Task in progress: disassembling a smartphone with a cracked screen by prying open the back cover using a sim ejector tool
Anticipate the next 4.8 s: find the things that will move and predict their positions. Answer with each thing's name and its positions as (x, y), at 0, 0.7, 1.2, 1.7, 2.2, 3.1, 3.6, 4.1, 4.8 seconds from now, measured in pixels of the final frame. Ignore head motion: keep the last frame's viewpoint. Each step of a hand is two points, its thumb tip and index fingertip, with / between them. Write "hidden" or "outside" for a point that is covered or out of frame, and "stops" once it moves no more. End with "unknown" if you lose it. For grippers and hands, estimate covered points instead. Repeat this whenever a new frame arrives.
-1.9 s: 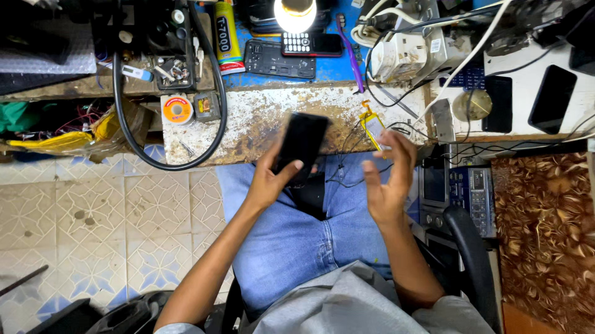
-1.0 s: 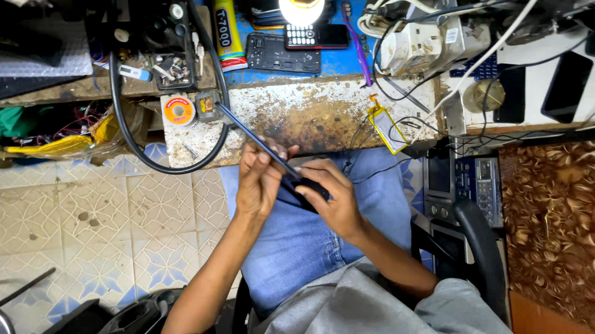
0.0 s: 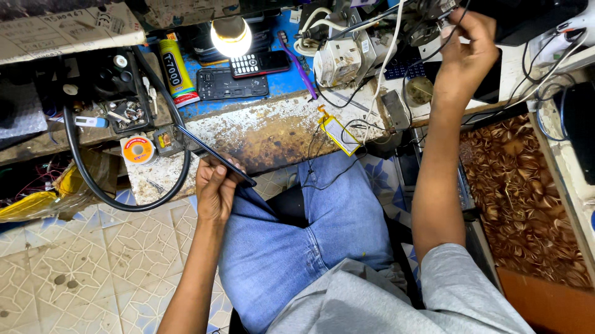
thin SIM ejector pin: hidden (440, 28) (440, 29) hidden hidden (231, 165) (236, 162) (248, 133) hidden
left hand: (224, 168)/(218, 160) (226, 169)/(220, 160) (227, 170)/(220, 163) (226, 168)/(219, 159) (222, 163)/(212, 159) (229, 162)/(216, 153) (227, 157)/(212, 150) (226, 157)/(209, 151) (237, 159)/(216, 157)
right hand: (448, 26)/(453, 13) (443, 37)/(448, 30) (444, 42)/(450, 26) (427, 57)/(441, 40) (267, 168)/(268, 165) (238, 167)/(234, 165) (243, 160)/(240, 159) (255, 132)/(248, 131) (262, 160)/(258, 157)

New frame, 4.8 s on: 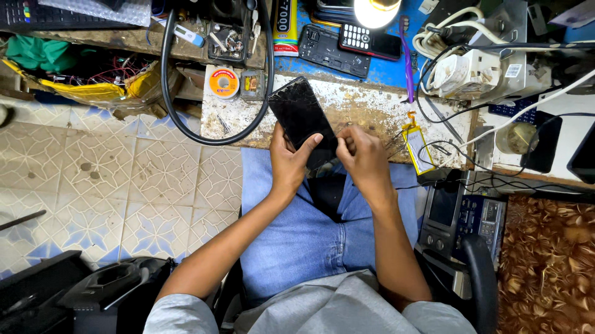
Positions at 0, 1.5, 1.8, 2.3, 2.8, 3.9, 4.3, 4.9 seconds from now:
black smartphone with cracked screen: (304, 121) (302, 121) (303, 122) (301, 124) (304, 128) (299, 136) (301, 130) (343, 192)
small black SIM tray: (337, 136) (363, 119) (368, 122) stops
small metal pry tool: hidden hidden hidden hidden hidden (342, 156) (345, 129) (356, 147)
left hand: (321, 132)/(300, 121) (316, 128)/(297, 118) (312, 130)/(297, 116) (309, 130)/(298, 119) (312, 132)/(302, 122) (316, 146)/(316, 132) (296, 130)/(307, 111) (340, 182)/(371, 179)
right hand: (341, 142)/(338, 138) (375, 120)/(370, 115) (347, 134)/(345, 125) (469, 188)/(471, 176) (449, 171)/(454, 162) (354, 159)/(351, 152) (356, 133)/(349, 132) (364, 149)/(359, 144)

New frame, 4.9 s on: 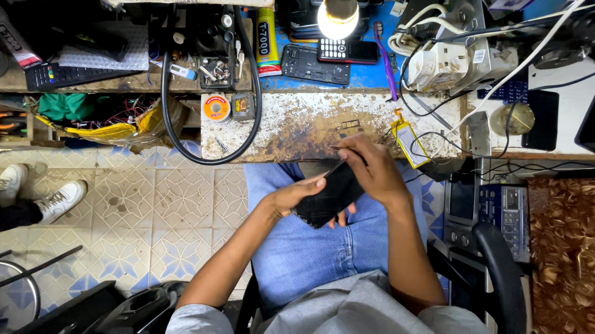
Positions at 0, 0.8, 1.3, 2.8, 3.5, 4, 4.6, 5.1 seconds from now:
black smartphone with cracked screen: (330, 193) (290, 153) stops
small metal pry tool: (337, 148) (342, 126) (339, 127) hidden hidden hidden (366, 142) (327, 138)
left hand: (324, 183)/(357, 178) (265, 137)/(310, 134) (264, 136)/(313, 131) (268, 138)/(314, 132) (273, 141)/(317, 136) (269, 137)/(319, 143) stops
right hand: (344, 150)/(339, 145) (350, 127)/(346, 126) (344, 129)/(342, 127) unknown

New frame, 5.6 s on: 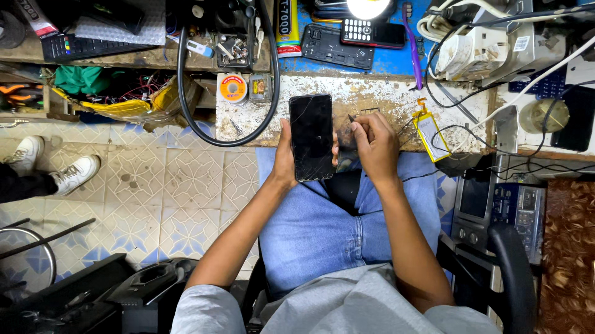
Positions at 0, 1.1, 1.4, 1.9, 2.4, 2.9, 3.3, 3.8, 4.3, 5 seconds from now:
left hand: (281, 118)/(334, 123) (291, 117)/(334, 123) stops

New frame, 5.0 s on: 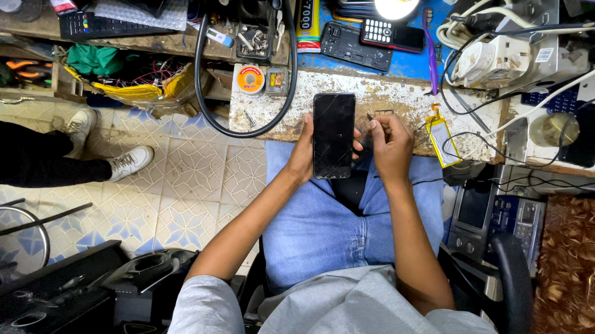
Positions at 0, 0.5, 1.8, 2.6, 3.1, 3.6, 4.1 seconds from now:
black smartphone with cracked screen: (333, 135) (349, 174) (336, 153) (336, 163) (346, 164) (345, 178) (341, 178)
small metal pry tool: (370, 117) hidden (368, 144) (361, 163) (369, 154) (368, 149) (359, 152)
left hand: (308, 116)/(354, 126) (367, 173)/(369, 174) (361, 165)/(358, 148) (357, 169)/(356, 167) (365, 165)/(358, 166) (366, 159)/(359, 168) (351, 152)/(349, 154)
right hand: (374, 120)/(373, 122) (369, 140)/(364, 135) (377, 152)/(372, 142) (369, 171)/(363, 164) (376, 160)/(369, 151) (376, 154)/(370, 151) (370, 159)/(364, 151)

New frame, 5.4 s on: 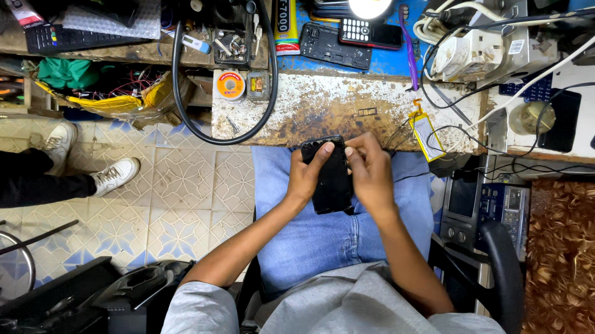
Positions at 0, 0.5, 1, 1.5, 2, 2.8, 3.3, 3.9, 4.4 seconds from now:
black smartphone with cracked screen: (328, 175) (325, 169) (324, 166) (329, 170) (321, 166) (328, 168) (314, 161) (319, 165) (319, 151)
small metal pry tool: (345, 146) (337, 149) (340, 149) (342, 148) (334, 149) (339, 153) (333, 157) (336, 159) (356, 143)
left hand: (335, 144)/(333, 158) (320, 137)/(320, 148) (328, 147)/(325, 156) (307, 142)/(318, 164) (309, 127)/(314, 139) (314, 137)/(320, 152) (300, 134)/(309, 149) (297, 133)/(307, 149) (282, 137)/(299, 128)
right hand: (349, 150)/(347, 146) (347, 149)/(343, 147) (347, 150)/(344, 148) (348, 150)/(343, 146) (344, 150)/(340, 148) (343, 155)/(341, 153) (339, 159)/(336, 157) (341, 160)/(340, 158) (365, 145)/(362, 143)

